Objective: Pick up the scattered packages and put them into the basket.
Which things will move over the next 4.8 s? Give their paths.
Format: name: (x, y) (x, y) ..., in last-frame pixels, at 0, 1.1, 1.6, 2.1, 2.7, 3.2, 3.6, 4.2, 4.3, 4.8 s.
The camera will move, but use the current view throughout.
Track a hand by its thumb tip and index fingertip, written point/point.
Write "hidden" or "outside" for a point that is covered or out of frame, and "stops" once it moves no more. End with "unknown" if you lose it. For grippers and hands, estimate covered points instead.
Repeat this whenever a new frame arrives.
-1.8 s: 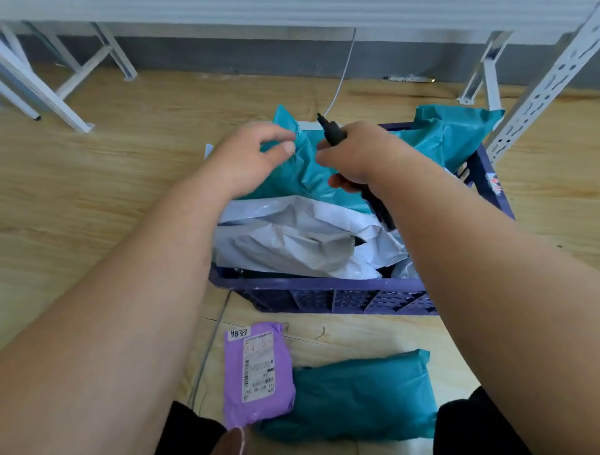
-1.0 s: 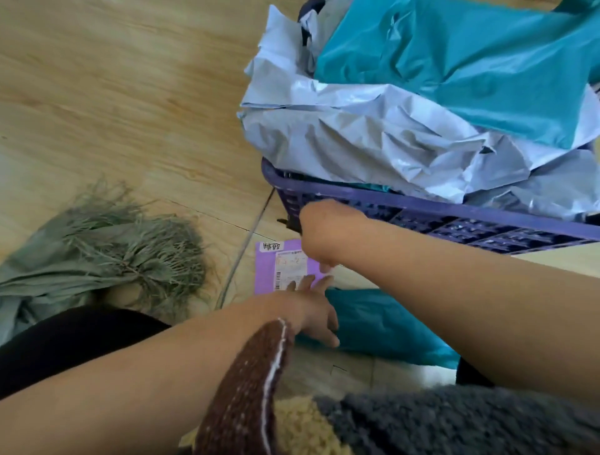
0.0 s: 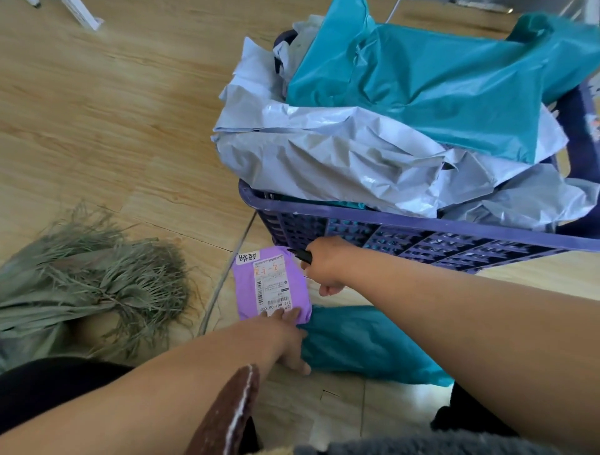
black utility knife: (305, 256) outside (494, 45) (559, 123) (396, 286) (437, 306) (373, 302) (392, 235) (404, 214) outside
purple package: (272, 286) outside (393, 78) (384, 88) stops
long teal package: (370, 343) (370, 343) (370, 343) (370, 343) (370, 343) (376, 351) (365, 334) (386, 293) (390, 285) (489, 51)
left hand: (308, 365)/(303, 325) outside (340, 50)/(397, 53) (499, 190)/(501, 203) (348, 328)/(345, 301) (345, 323)/(342, 314) (343, 320)/(346, 291) (364, 260)/(357, 255) (365, 242)/(362, 235) outside
right hand: (315, 271)/(313, 276) outside (481, 59)/(451, 52) (472, 133)/(471, 137) (424, 306)/(409, 293) (411, 313)/(401, 317) (388, 303)/(377, 296) (412, 252)/(404, 250) (411, 244)/(422, 236) outside

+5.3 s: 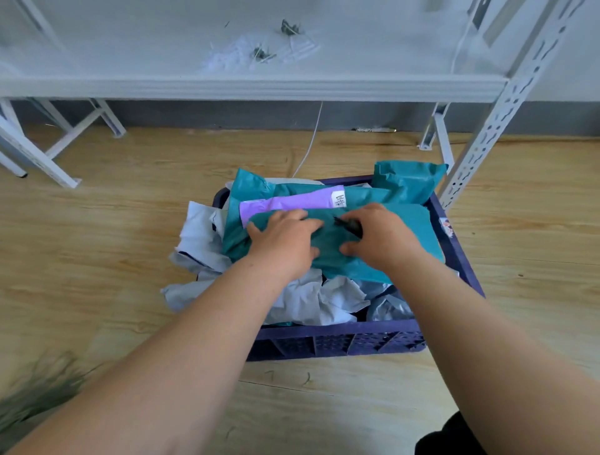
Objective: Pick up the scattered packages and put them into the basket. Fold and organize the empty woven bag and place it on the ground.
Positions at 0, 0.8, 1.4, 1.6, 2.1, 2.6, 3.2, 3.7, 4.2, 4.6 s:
black utility knife: (352, 226) (429, 223) (405, 230) (343, 234) (341, 277) (362, 234) (113, 319) (112, 358) (139, 361) (128, 375)
long teal package: (336, 244) (346, 244) (322, 244) (276, 239) (247, 235) (281, 230) (270, 231) stops
purple plastic basket: (337, 286) (329, 285) (299, 283) (243, 278) (214, 267) (245, 268) (271, 252) stops
green woven bag: (33, 403) (33, 403) (33, 403) (33, 403) (33, 403) (33, 403) (33, 403) (33, 403) outside hidden
left hand: (318, 247)/(323, 217) (349, 257)/(338, 217) (318, 251)/(312, 214) (286, 233)/(261, 213) (266, 239)/(238, 207) (290, 235)/(272, 200) (52, 293)/(57, 276) outside/(99, 438) (52, 408)/(54, 415) outside
right hand: (339, 249)/(337, 218) (401, 227)/(428, 238) (371, 229)/(402, 250) (316, 235)/(344, 255) (308, 252)/(326, 258) (346, 246)/(362, 243) (109, 321)/(99, 308) (108, 364)/(108, 358) (132, 367)/(133, 363) (109, 394)/(111, 370)

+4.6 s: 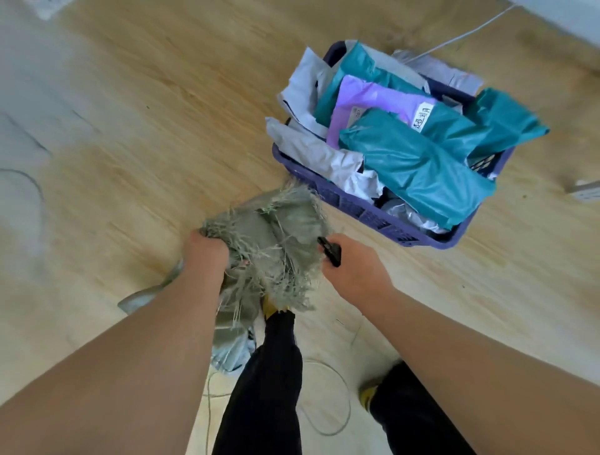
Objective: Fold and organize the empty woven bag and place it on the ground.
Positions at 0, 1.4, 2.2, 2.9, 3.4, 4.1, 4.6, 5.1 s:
black utility knife: (331, 251) hidden (573, 36) (468, 68) (458, 113) (456, 128) (464, 101) (484, 46)
green woven bag: (244, 267) hidden outside (339, 66) (336, 76) (332, 86) (336, 85) (343, 41)
flat white package: (445, 73) (445, 73) (445, 73) (445, 73) (445, 73) (431, 75) (426, 72) (444, 54)
left hand: (208, 246)/(209, 241) (105, 52)/(148, 81) outside (428, 74)/(430, 63) unknown

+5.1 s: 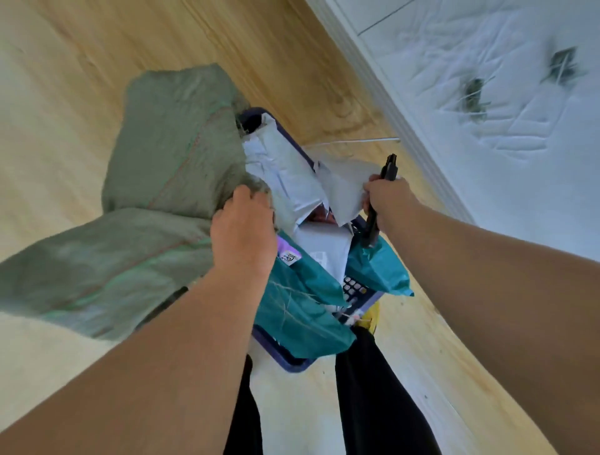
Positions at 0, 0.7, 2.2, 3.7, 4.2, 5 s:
black utility knife: (381, 199) (304, 361) hidden hidden hidden hidden
green woven bag: (159, 202) outside hidden hidden hidden hidden
flat white package: (345, 186) (293, 247) (290, 237) stops
left hand: (258, 214)/(261, 203) outside unknown
right hand: (366, 183)/(366, 182) (295, 336)/(291, 313) unknown

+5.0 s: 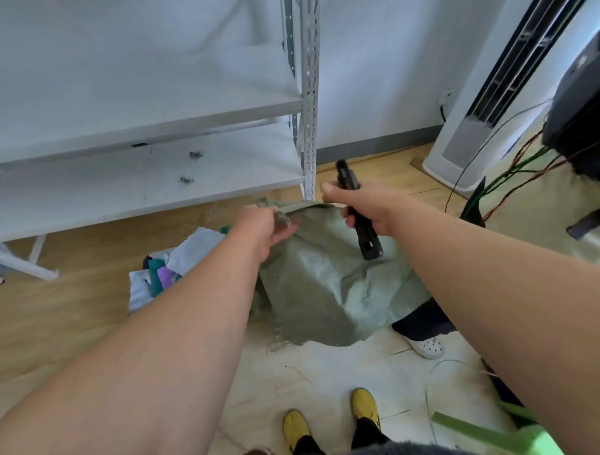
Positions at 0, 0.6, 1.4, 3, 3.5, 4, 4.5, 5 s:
black utility knife: (358, 210) (324, 197) (345, 188) hidden (395, 89) (437, 74) (416, 33) (419, 25)
green woven bag: (328, 277) (296, 265) (283, 247) hidden (362, 107) (393, 74) (400, 74) (390, 65)
left hand: (277, 213)/(282, 208) (284, 197)/(270, 157) (187, 117)/(193, 123) (376, 128)/(341, 112) (344, 99)/(342, 102) (386, 30)/(389, 37) (398, 42)/(392, 43) (373, 50)/(374, 49)
right hand: (320, 193)/(323, 193) (287, 202)/(299, 187) (327, 205)/(339, 201) unknown

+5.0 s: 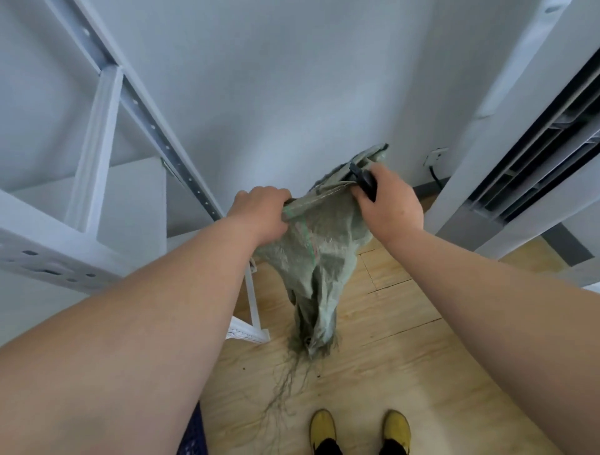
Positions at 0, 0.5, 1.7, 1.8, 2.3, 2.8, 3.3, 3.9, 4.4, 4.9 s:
black utility knife: (365, 182) (354, 195) (411, 414) (404, 392) (364, 316) (380, 357) (398, 367) (375, 395) (369, 357) (383, 383)
green woven bag: (317, 249) (293, 231) (351, 379) (350, 378) (340, 326) (337, 328) (341, 356) (342, 377) (329, 339) (333, 341)
left hand: (286, 217)/(289, 207) (244, 169)/(259, 165) (321, 442)/(325, 434) (319, 409)/(315, 404) (320, 323)/(317, 309) (313, 368)/(298, 356) (308, 368)/(303, 371) (334, 378)/(339, 384) (323, 348)/(322, 341) (317, 365)/(315, 360)
right hand: (355, 184)/(366, 185) (357, 210)/(352, 196) (426, 430)/(417, 418) (417, 402)/(409, 393) (366, 320)/(360, 304) (374, 353)/(378, 340) (394, 362)/(398, 360) (357, 370)/(363, 385) (360, 343)/(364, 348) (374, 378)/(374, 373)

